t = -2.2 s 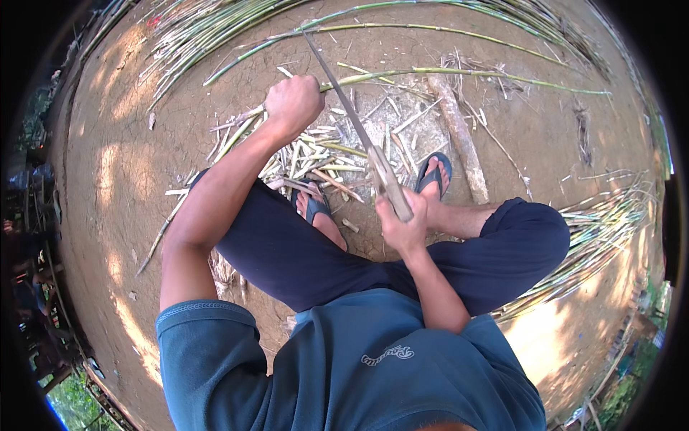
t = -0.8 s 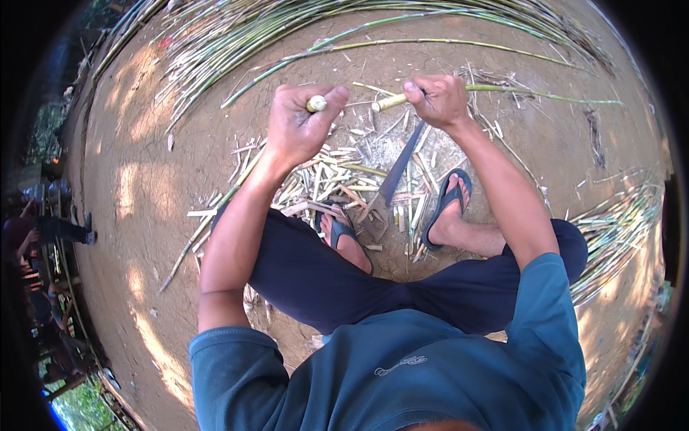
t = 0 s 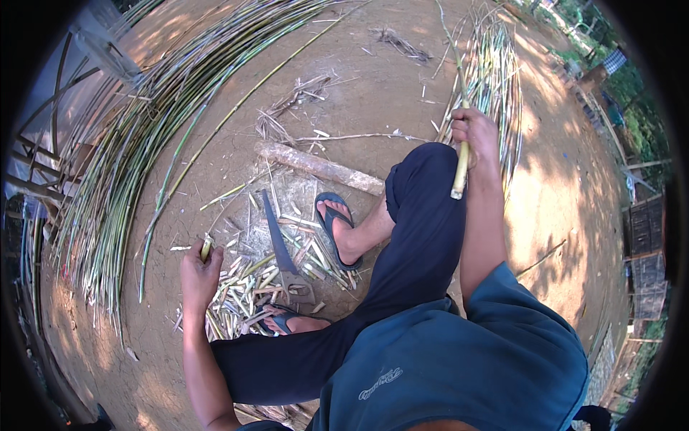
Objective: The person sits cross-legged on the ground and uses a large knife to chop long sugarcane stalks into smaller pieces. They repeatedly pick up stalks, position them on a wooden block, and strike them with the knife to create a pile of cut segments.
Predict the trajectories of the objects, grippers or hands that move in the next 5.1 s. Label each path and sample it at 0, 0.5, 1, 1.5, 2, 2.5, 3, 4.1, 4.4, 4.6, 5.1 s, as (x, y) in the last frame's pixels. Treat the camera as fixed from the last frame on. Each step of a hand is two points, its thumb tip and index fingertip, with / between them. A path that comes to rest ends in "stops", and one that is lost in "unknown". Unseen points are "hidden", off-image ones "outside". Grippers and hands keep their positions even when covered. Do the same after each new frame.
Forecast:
hand saw with wooden handle: (281, 250) (281, 250) (281, 250) (281, 250) (281, 250) (281, 250) (286, 254) (273, 264) (271, 272) (276, 276) (276, 279)
yellow-green cane stalk: (463, 88) (497, 128) hidden hidden hidden hidden hidden hidden hidden hidden hidden
yellowish cane stalk with gray sheath: (248, 95) (248, 95) (248, 95) (248, 95) (178, 171) (183, 164) (219, 182) (228, 193) (224, 200) (222, 203) (218, 213)
short cane end piece: (206, 249) (228, 250) (247, 270) (235, 234) hidden hidden hidden hidden hidden hidden hidden
left hand: (220, 249)/(212, 257) (231, 260)/(224, 245) (252, 279)/(246, 265) (235, 247)/(230, 238) (155, 244)/(143, 239) (177, 238)/(171, 241) (198, 256)/(193, 251) (217, 252)/(210, 259) (214, 254)/(206, 263) (208, 257)/(203, 262) (205, 266)/(202, 271)
right hand: (461, 111)/(460, 111) (493, 180)/(497, 168) (506, 166)/(508, 161) (476, 166)/(494, 164) (449, 170)/(462, 170) (459, 116)/(467, 114) (296, 306)/(298, 293) (312, 303)/(319, 294) (301, 303)/(315, 297) (312, 307)/(324, 301) (312, 308)/(319, 304)

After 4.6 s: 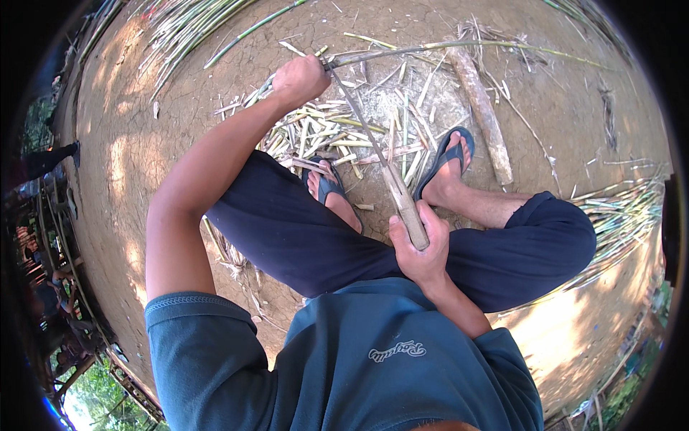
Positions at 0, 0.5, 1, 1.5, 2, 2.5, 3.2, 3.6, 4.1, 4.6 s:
hand saw with wooden handle: (380, 154) (378, 156) (363, 122) (359, 101) (387, 147) (360, 76) (370, 79) (392, 114) (413, 109) (393, 126)
yellowish cane stalk with gray sheath: (436, 45) (436, 48) (436, 47) (440, 43) (444, 43) (451, 44) (461, 56) (457, 39) (462, 38) (448, 32)
left hand: (322, 74)/(310, 75) (311, 80)/(302, 81) (318, 87)/(311, 85) (319, 76)/(313, 73) (321, 69)/(316, 68) (329, 71)/(325, 69) (338, 71)/(331, 70) (337, 51)/(331, 46) (355, 68)/(349, 70) (344, 70)/(327, 69)
right hand: (392, 219)/(407, 226) (393, 222)/(401, 225) (379, 186)/(383, 184) (375, 164)/(379, 161) (401, 193)/(398, 175) (382, 141)/(384, 134) (388, 135)/(394, 141) (403, 177)/(407, 181) (412, 179)/(415, 179) (401, 192)/(407, 196)

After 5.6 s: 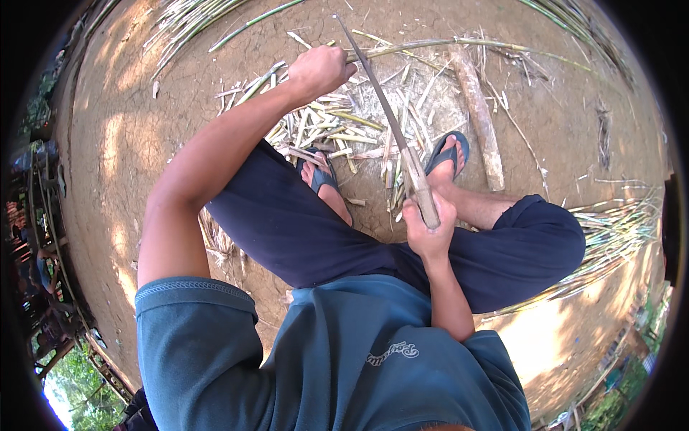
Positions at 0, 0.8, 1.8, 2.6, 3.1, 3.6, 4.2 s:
hand saw with wooden handle: (397, 134) (381, 82) (384, 79) (434, 159) (385, 127) (383, 141) (369, 97)
yellowish cane stalk with gray sheath: (444, 42) (456, 43) (467, 45) (454, 52) (453, 54) (449, 53) (454, 58)
left hand: (353, 66)/(334, 66) (360, 70)/(342, 68) (365, 70)/(348, 68) (337, 47)/(329, 46) (331, 59)/(322, 61) (337, 58)/(321, 61) (343, 69)/(325, 70)
right hand: (406, 196)/(409, 197) (395, 147)/(400, 151) (406, 134)/(409, 138) (419, 230)/(421, 232) (390, 195)/(395, 201) (388, 209)/(393, 215) (379, 163)/(384, 169)

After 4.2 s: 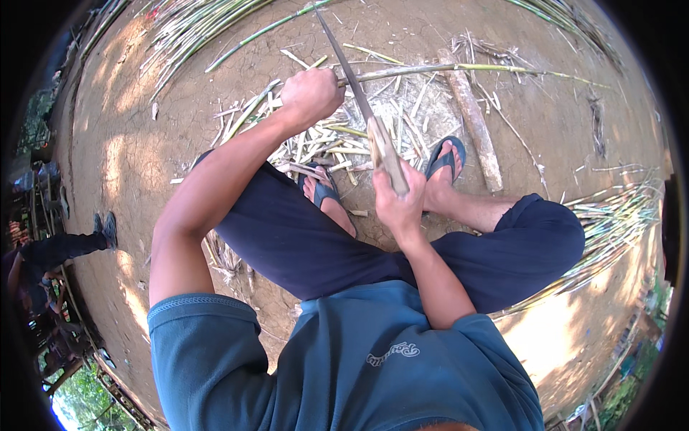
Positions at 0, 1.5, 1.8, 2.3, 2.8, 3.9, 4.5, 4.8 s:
hand saw with wooden handle: (365, 110) (374, 142) stops
yellowish cane stalk with gray sheath: (444, 67) (500, 71) (491, 75) (536, 90) (644, 188) hidden hidden hidden
bright green cane stalk: (301, 12) (301, 12) (301, 12) (301, 12) (301, 12) (301, 12) (283, 25) (328, 8)
short cane end piece: hidden hidden hidden (335, 49) (348, 81) hidden hidden hidden
left hand: (338, 84)/(322, 87) (356, 97)/(344, 101) (370, 102)/(353, 107) (353, 58)/(340, 72) (359, 90)/(339, 89) (308, 86)/(306, 81) (239, 54)/(236, 51) (253, 63)/(250, 60)
right hand: (378, 174)/(383, 180) (489, 46)/(485, 63) (485, 39)/(517, 46) (466, 78)/(470, 87) (636, 206)/(630, 211) (543, 275)/(558, 267) (616, 257)/(620, 253) (446, 165)/(448, 152)

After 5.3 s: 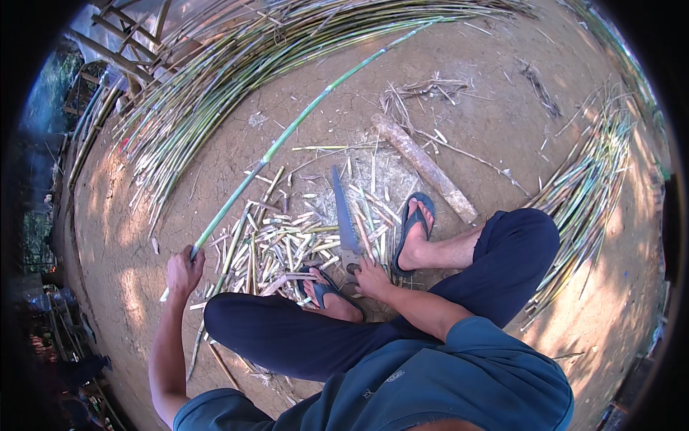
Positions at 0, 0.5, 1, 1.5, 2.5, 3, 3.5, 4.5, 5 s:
hand saw with wooden handle: (347, 228) (347, 225) (424, 266) (349, 234) (344, 248) (342, 238) (347, 241) (346, 224) (355, 213)
bright green cane stalk: (312, 106) (364, 221) (335, 205) (371, 200) (360, 185) (357, 193) (347, 211) (305, 183) (311, 191)
left hand: (201, 252)/(195, 258) (264, 209)/(254, 210) (279, 211)/(272, 210) (296, 202)/(289, 197) (298, 191)/(281, 194) (291, 195)/(283, 196) (294, 205)/(288, 205) (286, 187)/(280, 189) (299, 195)/(289, 195)
right hand: (359, 286)/(361, 272) (357, 277)/(362, 260) (440, 327)/(436, 320) (365, 286)/(375, 287) (363, 292)/(373, 293) (363, 288)/(371, 290) (365, 283)/(369, 285) (367, 272)/(373, 275) (370, 262)/(375, 263)

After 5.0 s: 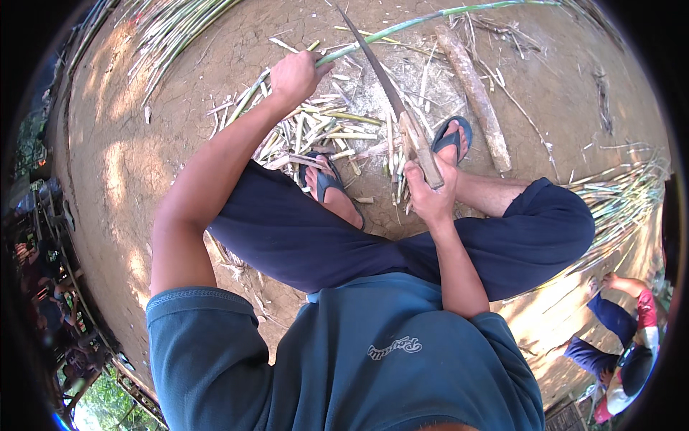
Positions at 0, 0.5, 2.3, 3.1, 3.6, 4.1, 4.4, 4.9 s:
hand saw with wooden handle: (397, 106) (378, 115) (351, 108) (368, 110) (385, 110) (392, 133) (399, 139) (408, 146)
bright green cane stalk: (415, 22) (405, 13) (408, 32) (439, 65) (444, 61) (451, 71) (458, 76) (467, 75)
left hand: (333, 67)/(319, 66) (318, 72)/(301, 80) (314, 75)/(296, 83) (342, 93)/(335, 84) (345, 83)/(338, 74) (354, 88)/(343, 85) (368, 94)/(350, 93) (377, 93)/(359, 93)
right hand: (405, 164)/(408, 167) (395, 176)/(399, 179) (377, 167)/(385, 173) (387, 164)/(389, 168) (398, 174)/(401, 174) (401, 197)/(406, 200) (404, 205)/(408, 208) (410, 212)/(414, 214)

